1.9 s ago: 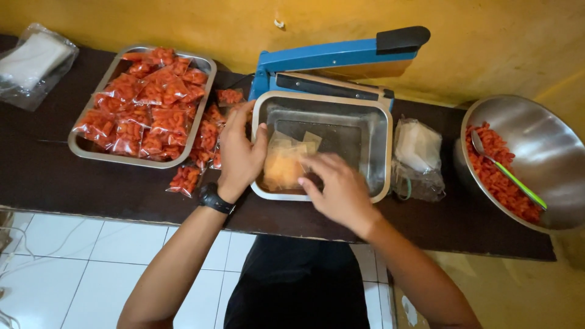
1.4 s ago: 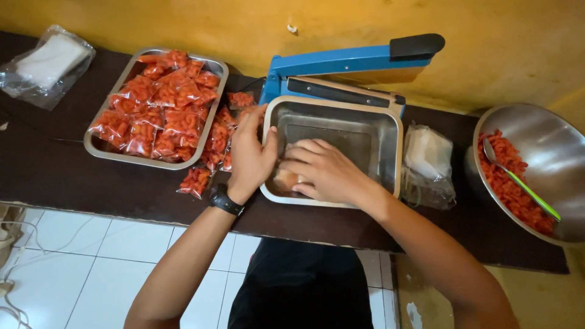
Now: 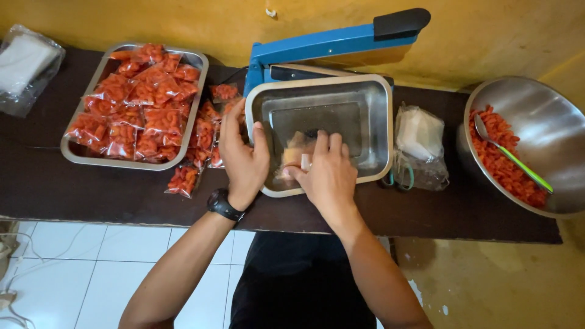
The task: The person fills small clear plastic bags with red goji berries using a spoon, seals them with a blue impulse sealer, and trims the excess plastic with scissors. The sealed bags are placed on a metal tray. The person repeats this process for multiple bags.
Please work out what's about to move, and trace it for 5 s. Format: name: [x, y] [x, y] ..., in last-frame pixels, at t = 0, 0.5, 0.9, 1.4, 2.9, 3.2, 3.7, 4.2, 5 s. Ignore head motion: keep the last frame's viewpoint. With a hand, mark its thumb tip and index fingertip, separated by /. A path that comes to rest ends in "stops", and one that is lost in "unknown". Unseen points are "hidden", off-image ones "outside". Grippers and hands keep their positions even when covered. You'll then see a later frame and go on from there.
empty rectangular steel tray: [320, 133] [320, 134] [321, 135] [321, 136] [264, 110] [309, 143] [335, 149] [274, 112] [347, 138]
bunch of orange-tinted plastic trimmings: [296, 160] [295, 160] [295, 163] [294, 162] [335, 174] [335, 174] [335, 174] [335, 174] hidden
single small plastic strip: hidden hidden hidden hidden [237, 141] [276, 169] [302, 171] hidden hidden
left hand: [254, 125]/[246, 98] [254, 124]/[246, 99] [254, 123]/[246, 98] [256, 120]/[249, 95] [181, 98]/[174, 75] [240, 115]/[242, 95] [277, 122]/[274, 101] [191, 100]/[185, 80] [261, 116]/[261, 98]
right hand: [288, 175]/[321, 135] [289, 174]/[310, 139] [290, 174]/[307, 155] [288, 166]/[288, 159] [348, 145]/[341, 142] [422, 128]/[417, 123] [308, 178]/[311, 171] [386, 158]/[385, 154] [409, 136]/[416, 114]

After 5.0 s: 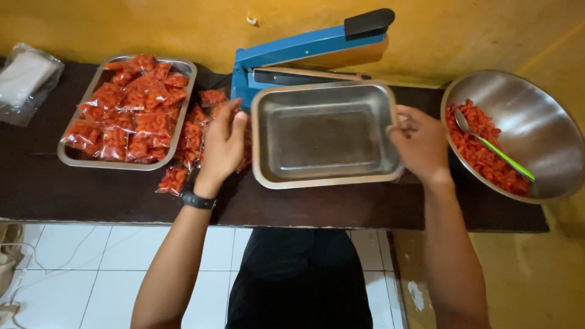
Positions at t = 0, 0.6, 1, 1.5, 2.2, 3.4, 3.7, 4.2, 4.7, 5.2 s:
empty rectangular steel tray: [326, 134] [294, 143] [294, 146] [289, 146] [286, 142] stops
small clear plastic bag: hidden hidden hidden hidden hidden [403, 123] [422, 122] [493, 124] [496, 104] [504, 93]
green-handled metal spoon: [491, 147] [491, 147] [491, 147] [491, 147] [491, 147] [491, 147] [491, 147] [494, 144] [497, 141] [532, 133]
left hand: [241, 115]/[242, 99] [221, 134]/[217, 129] [295, 144]/[294, 128] [294, 163]/[295, 148] [302, 158]/[299, 138] [372, 154]/[370, 134] [414, 141]/[425, 122] [492, 122]/[501, 106] [494, 106]/[506, 90] [501, 96]/[509, 74]
right hand: [385, 130]/[391, 108] [352, 145]/[360, 125] [377, 132]/[371, 120] [357, 138]/[369, 117] [359, 138]/[361, 127] [409, 131]/[413, 132] [434, 124]/[441, 125] [520, 102]/[510, 113] [507, 138]/[501, 139] [533, 141]/[546, 149]

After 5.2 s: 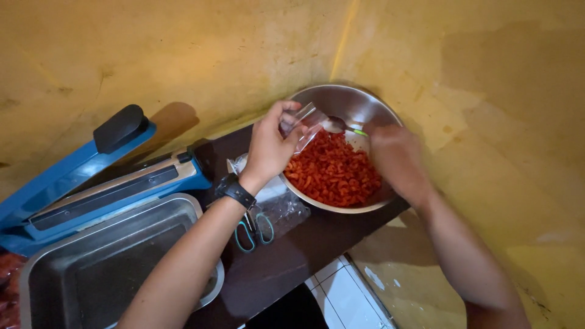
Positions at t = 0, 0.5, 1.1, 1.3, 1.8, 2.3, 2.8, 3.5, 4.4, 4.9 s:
small clear plastic bag: [305, 126] [305, 125] [307, 143] [306, 144] [305, 145] [312, 141] [306, 122] [313, 138] [319, 143] [319, 142]
green-handled metal spoon: [360, 133] [340, 148] [375, 129] [372, 126] [370, 125] [355, 121] [342, 150] [374, 133] [371, 125] [373, 124]
left hand: [304, 129]/[300, 107] [302, 130]/[298, 106] [303, 141]/[312, 125] [307, 144]/[312, 129] [303, 148]/[316, 136] [327, 154]/[326, 122] [316, 140]/[314, 103] [320, 148]/[318, 114] [339, 155]/[334, 135] [329, 148]/[323, 129]
right hand: [363, 142]/[376, 144] [348, 149]/[347, 145] [390, 135]/[386, 127] [385, 132]/[382, 124] [382, 124]/[374, 124] [365, 124]/[371, 129] [351, 152]/[351, 155] [382, 138]/[380, 131] [379, 129]/[382, 122] [384, 129]/[384, 122]

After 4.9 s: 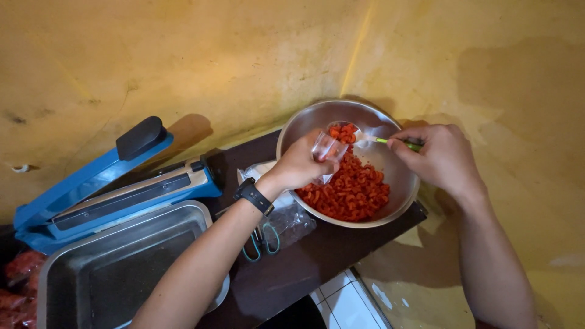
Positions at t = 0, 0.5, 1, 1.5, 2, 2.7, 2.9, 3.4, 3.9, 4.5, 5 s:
green-handled metal spoon: [380, 141] [383, 142] [378, 140] [377, 139] [375, 140] [373, 138] stops
left hand: [337, 163]/[332, 144] [339, 168]/[338, 143] [338, 171]/[335, 147] [328, 144]/[336, 141] [323, 155]/[336, 143] [325, 154]/[340, 142] [325, 154]/[339, 143] [328, 160]/[343, 147] [328, 150]/[340, 140] [331, 161]/[342, 150] [325, 150]/[336, 140]
right hand: [391, 146]/[392, 140] [394, 146]/[394, 140] [386, 143]/[388, 138] [387, 144]/[387, 137] [385, 143]/[385, 137] [382, 141]/[381, 135] [379, 142]/[379, 135] [377, 141]/[376, 134] [375, 141]/[375, 136] [375, 141]/[374, 137] [381, 138]/[378, 135]

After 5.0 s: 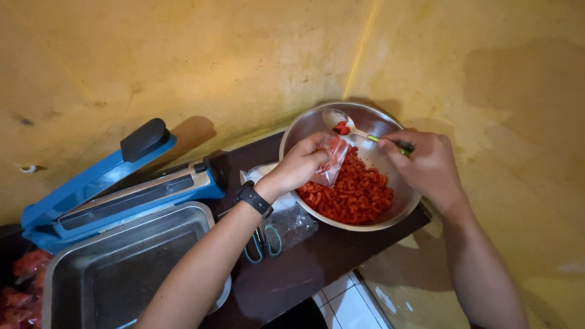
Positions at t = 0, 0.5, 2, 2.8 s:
small clear plastic bag: [331, 159] [332, 159] [332, 154] [331, 146]
green-handled metal spoon: [372, 138] [370, 140] [373, 135] [340, 170]
left hand: [327, 151]/[338, 142] [330, 154]/[341, 143] [343, 164]/[343, 136] [336, 157]/[342, 120]
right hand: [383, 140]/[380, 136] [380, 144]/[379, 139] [382, 138]/[383, 138] [348, 141]/[348, 133]

